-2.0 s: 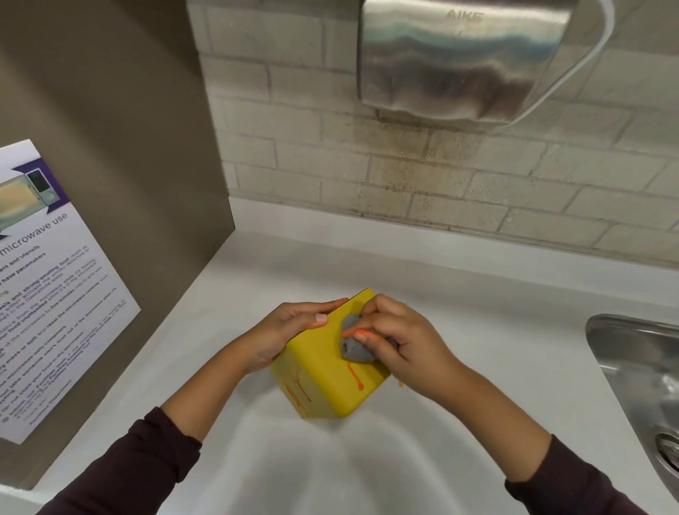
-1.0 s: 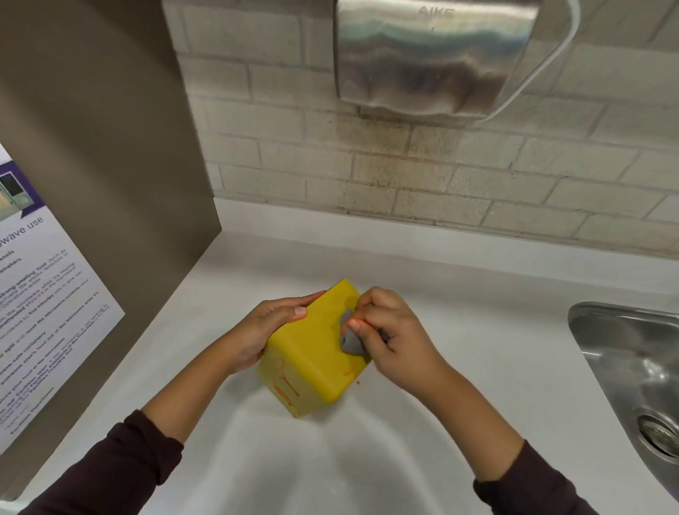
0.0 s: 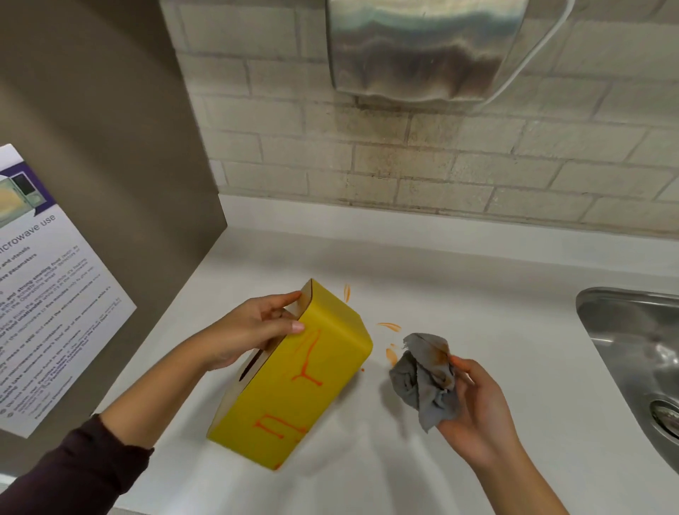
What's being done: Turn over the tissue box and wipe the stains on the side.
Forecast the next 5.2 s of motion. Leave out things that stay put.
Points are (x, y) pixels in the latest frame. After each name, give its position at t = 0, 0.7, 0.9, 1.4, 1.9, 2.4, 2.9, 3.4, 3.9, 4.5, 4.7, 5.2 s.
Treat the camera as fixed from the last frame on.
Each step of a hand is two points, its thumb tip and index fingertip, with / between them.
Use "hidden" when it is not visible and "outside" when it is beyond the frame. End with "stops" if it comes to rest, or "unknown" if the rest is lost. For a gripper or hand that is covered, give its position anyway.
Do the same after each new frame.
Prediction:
yellow tissue box: (291, 377) (296, 412) (298, 407) (302, 411) (306, 408) (299, 407) (297, 407) (298, 398) (310, 394) (311, 388) (309, 388) (303, 383)
grey cloth: (425, 379) (358, 344) (344, 338) (341, 355) (345, 348) (340, 346) (341, 350) (339, 349) (318, 378) (288, 402) (309, 407) (274, 457)
left hand: (300, 322)/(307, 291) (311, 331)/(320, 341) (309, 332)/(320, 329) (315, 336)/(321, 327) (315, 336)/(321, 326) (305, 332)/(313, 329) (308, 331)/(315, 329) (311, 325)/(316, 322) (314, 325)/(322, 319) (314, 324)/(317, 326) (310, 324)/(316, 324) (302, 319)/(305, 325)
right hand: (448, 357)/(419, 346) (350, 339)/(356, 319) (341, 344)/(337, 320) (338, 369)/(333, 332) (349, 371)/(337, 341) (345, 367)/(328, 342) (341, 372)/(326, 346) (338, 368)/(326, 342) (322, 389)/(305, 366) (297, 434)/(267, 412) (325, 433)/(298, 421) (298, 487)/(267, 487)

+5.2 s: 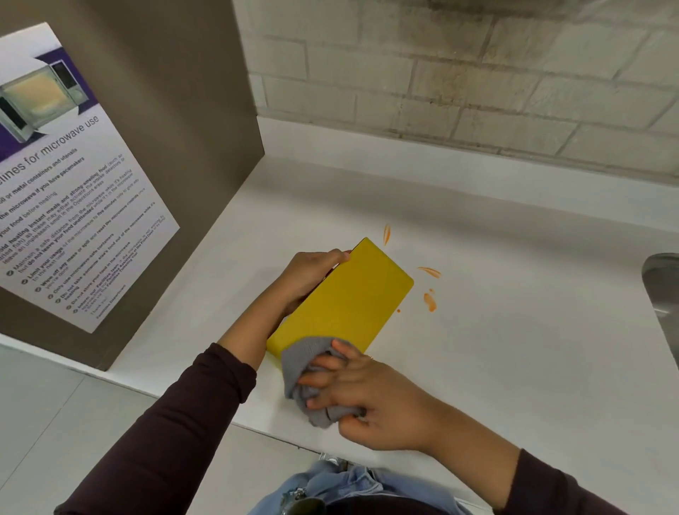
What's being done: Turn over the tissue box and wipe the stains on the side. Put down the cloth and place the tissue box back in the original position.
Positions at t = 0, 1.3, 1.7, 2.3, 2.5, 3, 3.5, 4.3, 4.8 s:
yellow tissue box: (339, 315) (311, 300) (301, 313) (310, 313) (310, 313) (310, 313) (310, 313) (310, 313) (320, 305)
grey cloth: (315, 377) (384, 382) (423, 352) (421, 357) (470, 374) outside outside hidden hidden
left hand: (347, 252)/(350, 258) (357, 259)/(325, 224) (358, 282)/(329, 244) (357, 277)/(356, 249) (431, 311)/(448, 291) outside (668, 423)/outside (322, 346)/(299, 285) (300, 371)/(275, 273)
right hand: (337, 406)/(308, 402) (386, 365)/(372, 360) (431, 336)/(424, 334) (433, 342)/(428, 336) (487, 359)/(479, 353) outside outside (359, 318)/(373, 286) (308, 378)/(348, 287)

